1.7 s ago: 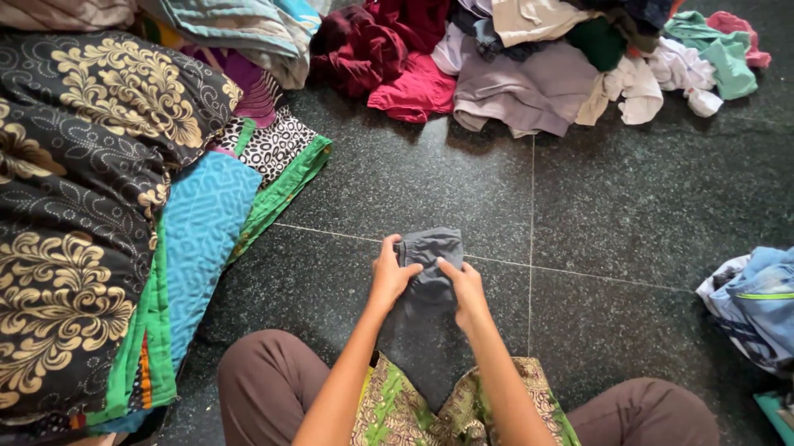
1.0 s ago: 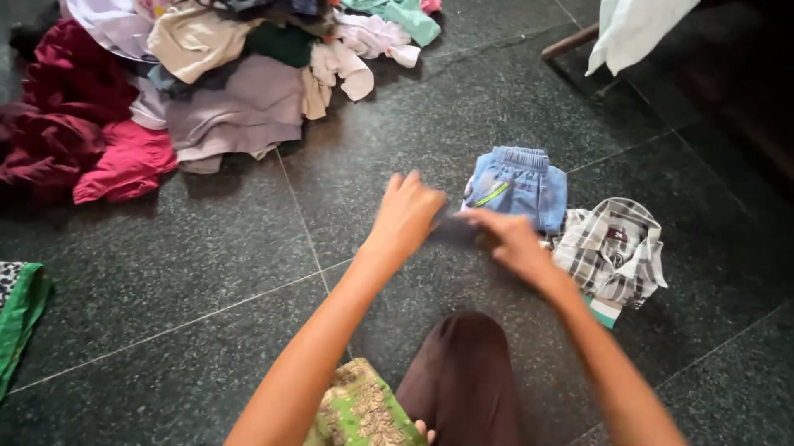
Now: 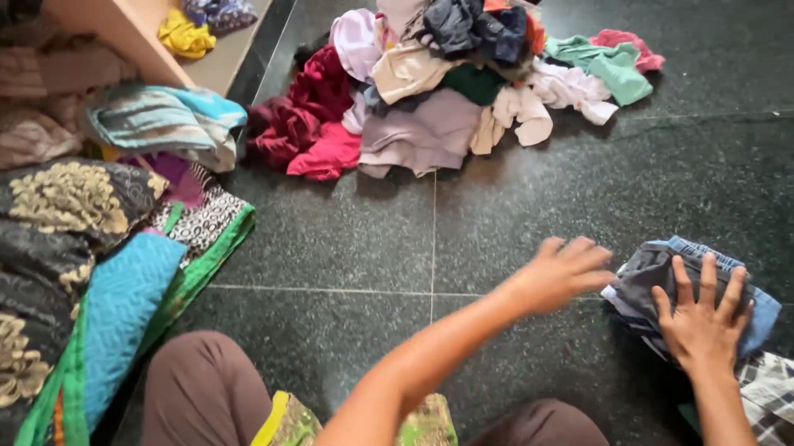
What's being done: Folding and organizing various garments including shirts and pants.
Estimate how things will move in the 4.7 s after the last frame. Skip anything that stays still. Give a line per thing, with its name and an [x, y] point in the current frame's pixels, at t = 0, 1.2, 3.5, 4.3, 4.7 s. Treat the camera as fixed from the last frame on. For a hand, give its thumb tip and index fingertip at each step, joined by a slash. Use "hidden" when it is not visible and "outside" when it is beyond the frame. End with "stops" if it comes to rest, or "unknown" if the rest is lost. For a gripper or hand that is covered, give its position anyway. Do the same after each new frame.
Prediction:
dark gray folded garment: [676, 282] [769, 288] stops
light lavender pants: [419, 134] [385, 174] [301, 275] [393, 292] [446, 297]
left hand: [572, 283]/[607, 271] [415, 243]/[415, 235] [241, 273]/[236, 228] [336, 279]/[325, 238] [371, 186]/[345, 150]
right hand: [652, 294]/[674, 258] [521, 285]/[517, 280] [695, 288]/[702, 274] [547, 306]/[554, 311] [626, 327]/[664, 318]

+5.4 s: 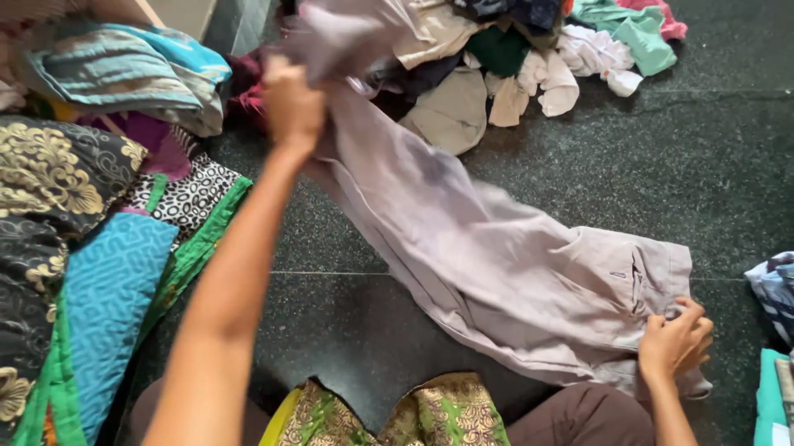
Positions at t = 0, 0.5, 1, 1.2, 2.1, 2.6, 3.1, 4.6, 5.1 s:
light lavender pants: [478, 254] [421, 261] [450, 253] [467, 208] [463, 261] [463, 278] [477, 277] [496, 266] [457, 266]
left hand: [306, 91]/[301, 89] [255, 252]/[235, 214] [270, 200]/[277, 195] [274, 55]/[268, 41] [250, 301]/[242, 284] [299, 296]/[304, 270] [460, 405]/[488, 383] [219, 286]/[204, 261] [188, 293]/[185, 285]
right hand: [658, 319]/[679, 309] [629, 333]/[646, 312] [709, 279]/[689, 268] [764, 115]/[775, 103] [632, 361]/[636, 324] [649, 359]/[658, 360] [596, 334]/[612, 310] unknown

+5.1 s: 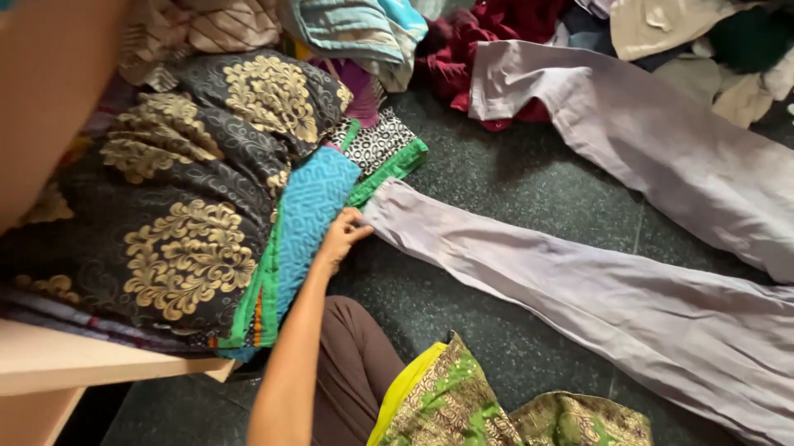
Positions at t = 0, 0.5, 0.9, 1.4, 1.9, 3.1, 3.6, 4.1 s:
light lavender pants: [645, 279] [708, 298] [692, 288] [693, 282] [686, 287] [679, 279] [669, 297] [680, 227]
left hand: [368, 229]/[366, 222] [365, 237]/[360, 230] [567, 272]/[572, 244] [550, 263]/[562, 240] [693, 389]/[692, 383] [598, 258]/[592, 220] [468, 103]/[471, 118] [438, 84]/[429, 70]

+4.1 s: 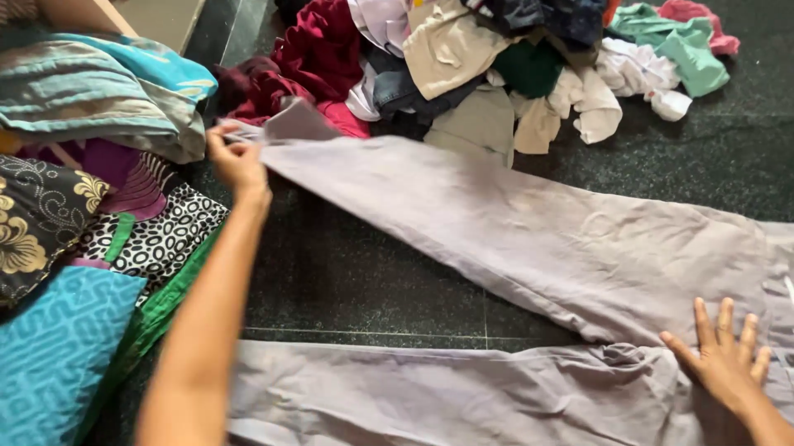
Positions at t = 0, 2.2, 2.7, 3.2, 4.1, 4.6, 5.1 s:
light lavender pants: [533, 266] [526, 315] [497, 333] [471, 346] [556, 331] [545, 335] [540, 340]
right hand: [664, 344]/[700, 302] outside outside outside/[775, 445] unknown

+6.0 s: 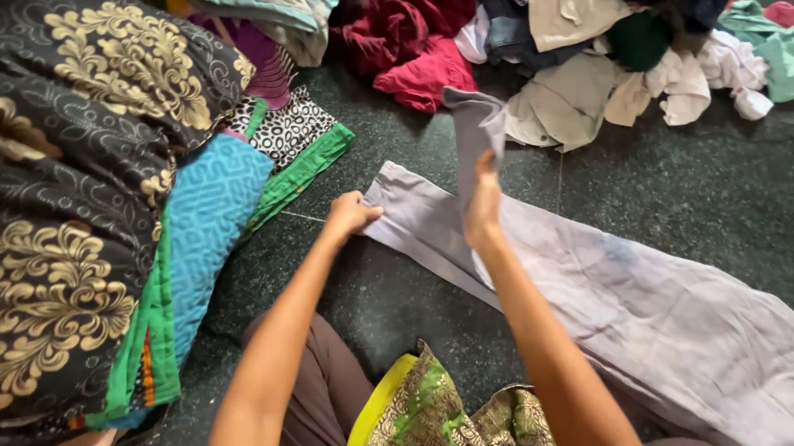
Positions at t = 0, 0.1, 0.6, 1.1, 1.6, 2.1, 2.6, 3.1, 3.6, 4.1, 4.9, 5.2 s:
light lavender pants: [602, 297] [604, 294] [602, 301] [592, 299] [595, 308] [585, 300] [557, 295] [557, 283] stops
left hand: [380, 213]/[364, 207] [378, 211]/[368, 207] [366, 198]/[371, 203] [355, 163]/[356, 195] [363, 174]/[363, 189] [350, 181]/[335, 187] [333, 175]/[313, 169] [549, 274]/[561, 244] [364, 152]/[361, 122] [372, 147]/[370, 115] [347, 144]/[346, 114] [348, 151]/[336, 115]
right hand: [494, 156]/[488, 158] [464, 171]/[465, 158] [554, 317]/[544, 299] outside outside outside outside [605, 299]/[630, 276] [592, 306]/[617, 282] [499, 272]/[520, 240] [745, 374]/[785, 360] unknown

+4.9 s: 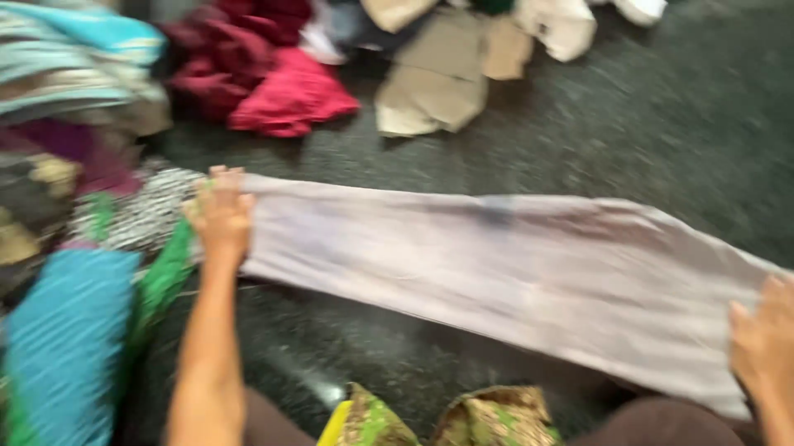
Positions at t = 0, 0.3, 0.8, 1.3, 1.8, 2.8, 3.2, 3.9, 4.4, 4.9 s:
light lavender pants: [502, 270] [502, 270] [498, 260] [544, 265] [565, 263] [550, 261] [551, 260] [575, 260] [582, 263] [590, 262]
left hand: [250, 199]/[236, 170] [252, 207]/[222, 177] [231, 226]/[213, 234] [426, 263]/[425, 212] [474, 277]/[465, 237] [370, 184]/[369, 180] [370, 184]/[371, 178] [420, 196]/[414, 186] [469, 254]/[489, 225] [385, 214]/[359, 175]

